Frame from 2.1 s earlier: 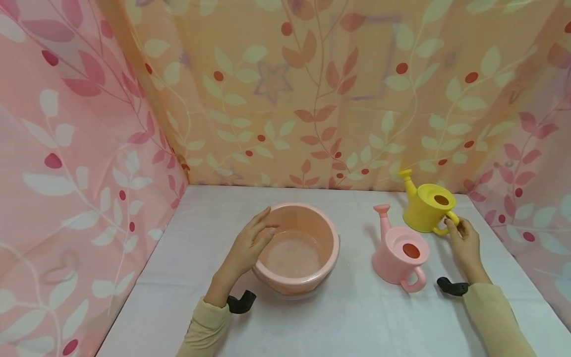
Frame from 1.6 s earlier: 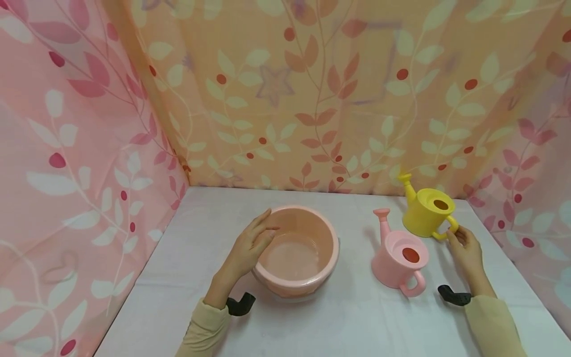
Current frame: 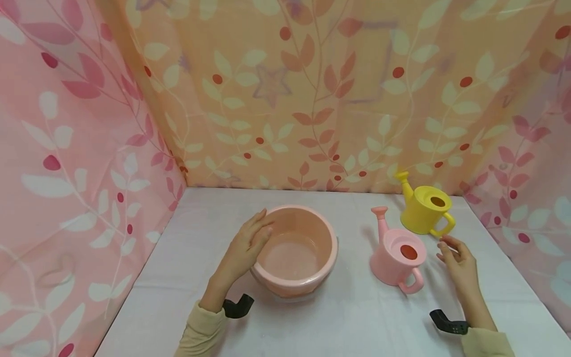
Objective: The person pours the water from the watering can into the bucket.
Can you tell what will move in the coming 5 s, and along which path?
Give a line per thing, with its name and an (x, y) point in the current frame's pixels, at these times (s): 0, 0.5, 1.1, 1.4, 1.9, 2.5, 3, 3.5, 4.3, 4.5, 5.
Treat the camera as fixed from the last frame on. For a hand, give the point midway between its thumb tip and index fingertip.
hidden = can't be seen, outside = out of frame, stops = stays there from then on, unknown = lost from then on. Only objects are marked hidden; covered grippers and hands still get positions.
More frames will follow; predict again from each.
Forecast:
pink watering can: (396, 258) (396, 258) (396, 258) (396, 258) (396, 258) (396, 258) (397, 258) (400, 259) (402, 248) (403, 246) (397, 243)
right hand: (442, 241) (436, 248) (432, 260) (429, 265) (418, 271) (413, 275) (416, 273) (423, 273) (433, 264) (434, 261) (432, 255)

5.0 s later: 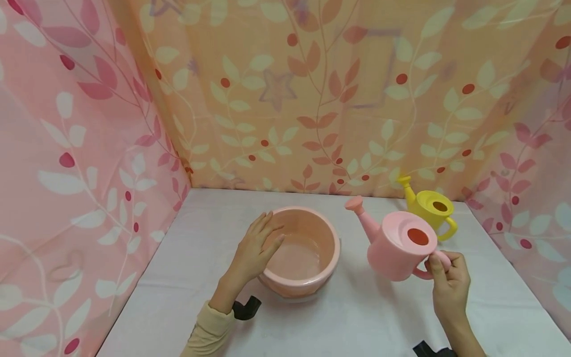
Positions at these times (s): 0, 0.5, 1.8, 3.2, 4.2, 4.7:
pink watering can: (400, 246) (388, 251) (378, 256) (377, 251) stops
right hand: (434, 257) (422, 257) (408, 252) (405, 243) stops

